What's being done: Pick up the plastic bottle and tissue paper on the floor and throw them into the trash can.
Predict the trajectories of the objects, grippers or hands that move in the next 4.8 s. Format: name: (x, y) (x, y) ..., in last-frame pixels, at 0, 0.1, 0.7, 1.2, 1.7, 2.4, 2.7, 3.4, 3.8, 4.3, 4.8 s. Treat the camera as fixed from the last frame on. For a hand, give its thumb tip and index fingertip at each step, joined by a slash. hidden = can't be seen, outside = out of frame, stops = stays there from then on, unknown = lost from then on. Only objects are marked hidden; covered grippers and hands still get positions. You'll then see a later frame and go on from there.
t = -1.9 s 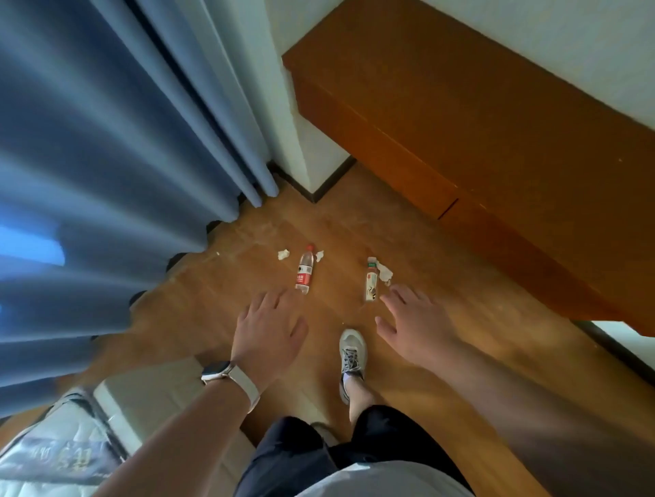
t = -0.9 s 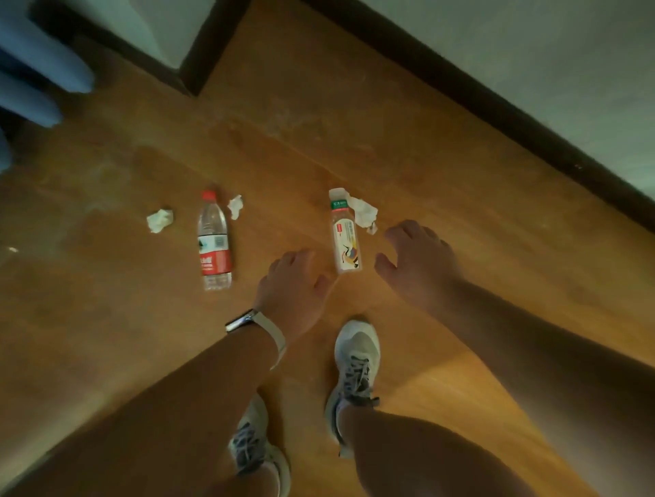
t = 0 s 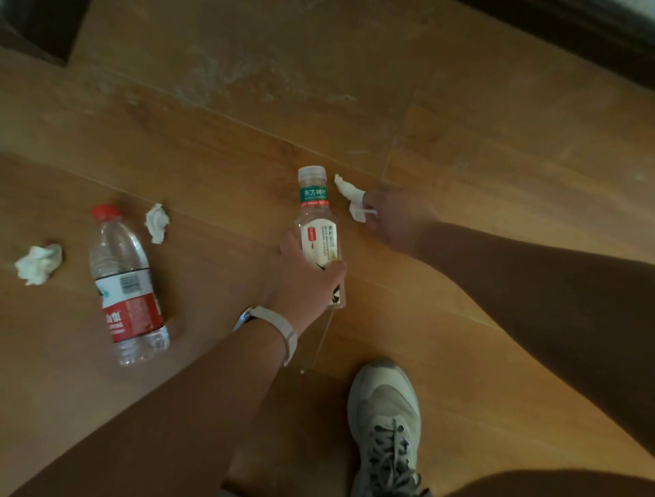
right hand: (368, 212)/(367, 210) (372, 219)/(373, 217) outside unknown

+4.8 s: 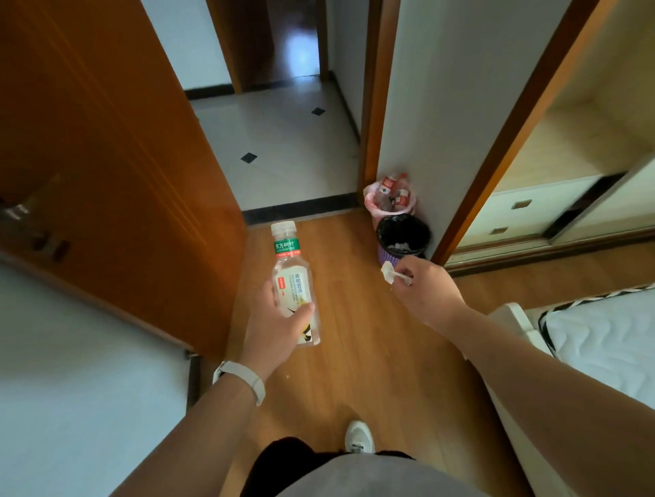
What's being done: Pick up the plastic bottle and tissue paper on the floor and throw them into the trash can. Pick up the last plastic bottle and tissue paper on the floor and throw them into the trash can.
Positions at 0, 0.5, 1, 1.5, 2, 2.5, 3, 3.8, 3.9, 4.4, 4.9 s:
tea bottle with green and white label: (294, 284) (293, 194) (302, 132) (340, 117) (379, 119) (389, 166) (389, 188) (396, 153) (396, 153) hidden hidden
larger crumpled white tissue: (390, 273) (369, 198) (368, 160) (395, 165) (404, 161) (403, 202) hidden hidden hidden hidden hidden
left hand: (313, 303)/(291, 281) (301, 209)/(290, 192) (305, 143)/(300, 128) (342, 128)/(338, 114) (378, 129)/(377, 118) (387, 175)/(385, 164) (385, 196)/(384, 184) (388, 159)/(396, 155) (388, 149)/(397, 146) (400, 116)/(411, 115) (429, 115)/(449, 117)
right hand: (392, 279)/(393, 274) (369, 203)/(371, 199) (369, 163)/(371, 164) (395, 167)/(396, 170) (406, 162)/(407, 165) (404, 203)/(405, 203) (395, 222)/(400, 225) (404, 171)/(413, 175) (405, 159)/(414, 162) (412, 112)/(424, 119) (435, 136)/(454, 145)

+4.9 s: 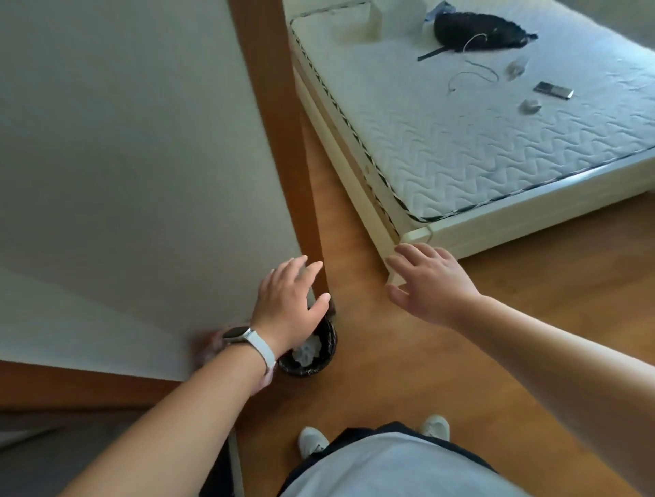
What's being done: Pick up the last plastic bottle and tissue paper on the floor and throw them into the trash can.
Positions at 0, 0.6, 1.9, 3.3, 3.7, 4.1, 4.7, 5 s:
left hand: (324, 294)/(315, 266) (596, 243)/(581, 216) outside outside outside outside outside outside
right hand: (387, 286)/(389, 262) outside/(654, 240) outside outside outside outside outside outside

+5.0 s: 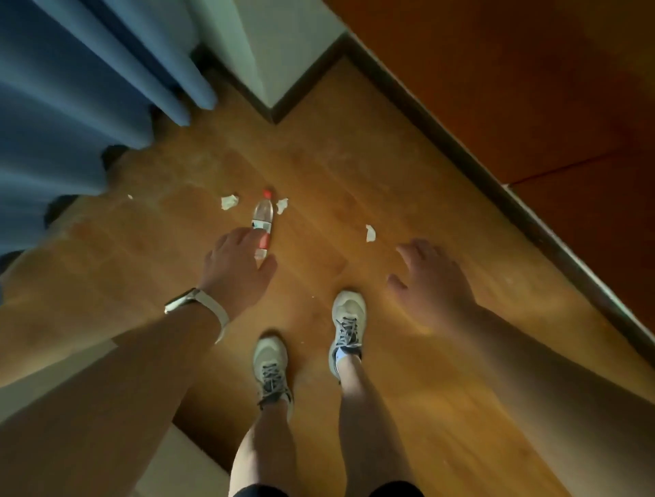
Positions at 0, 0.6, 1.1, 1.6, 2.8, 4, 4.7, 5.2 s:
water bottle with red cap and label: (262, 225) (262, 225) (261, 223) (284, 217) (233, 345) hidden hidden hidden
small white tissue scrap: (370, 234) (370, 234) (364, 236) (351, 236) outside hidden hidden hidden
left hand: (271, 257)/(263, 236) (274, 243)/(258, 226) (272, 242)/(255, 226) (288, 242)/(275, 219) outside/(145, 434) unknown
right hand: (390, 270)/(398, 241) (369, 251)/(373, 234) (365, 239)/(367, 237) (353, 238)/(353, 237) outside unknown

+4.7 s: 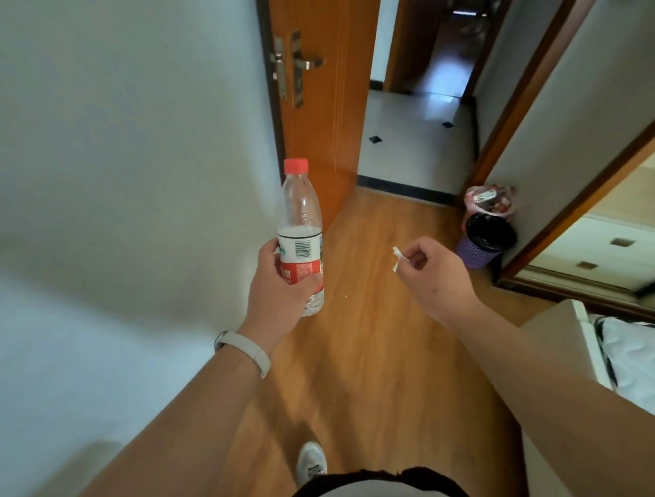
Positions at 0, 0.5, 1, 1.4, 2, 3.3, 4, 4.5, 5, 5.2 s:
water bottle with red cap and label: (301, 240) (351, 195) (410, 135) (445, 111) (443, 77) (515, 53) (538, 91) (523, 134) (513, 190) (511, 197)
small white tissue scrap: (397, 257) (442, 226) (470, 165) (497, 140) (486, 107) (534, 91) (547, 124) (527, 157) (501, 213) (493, 226)
left hand: (321, 273)/(289, 236) (364, 227)/(343, 192) (418, 161)/(400, 132) (451, 133)/(436, 107) (445, 96)/(437, 79) (510, 66)/(511, 54) (528, 99)/(533, 92) (515, 139)/(519, 135) (506, 195)/(509, 189) (504, 204)/(507, 195)
right hand: (398, 261)/(401, 259) (443, 231)/(445, 228) (469, 168)/(472, 166) (498, 143)/(500, 141) (487, 110)/(488, 107) (533, 94)/(534, 93) (545, 125)/(546, 125) (526, 156)/(527, 158) (501, 212)/(501, 214) (493, 226)/(493, 228)

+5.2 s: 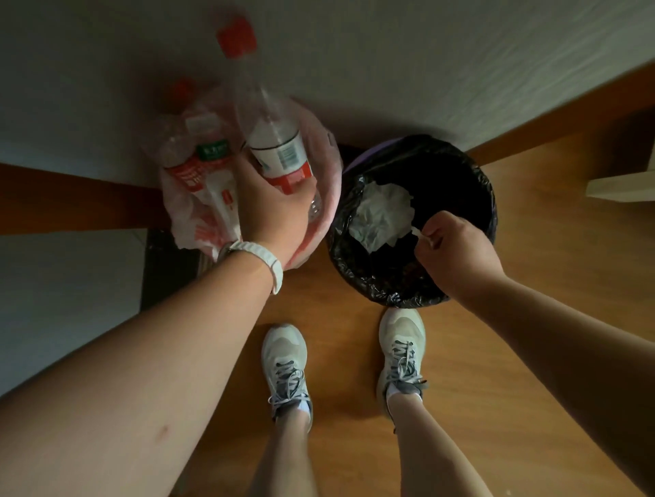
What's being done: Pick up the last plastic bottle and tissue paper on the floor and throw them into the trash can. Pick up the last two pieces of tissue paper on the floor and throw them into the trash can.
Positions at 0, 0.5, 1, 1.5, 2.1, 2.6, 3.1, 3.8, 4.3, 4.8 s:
water bottle with red cap and label: (272, 133) (292, 183) (292, 183) hidden hidden hidden hidden hidden hidden hidden
left hand: (314, 176)/(251, 143) (297, 191)/(268, 149) (167, 312)/(157, 152) unknown
right hand: (425, 240)/(424, 233) (418, 238)/(428, 218) (538, 353)/(541, 217) unknown

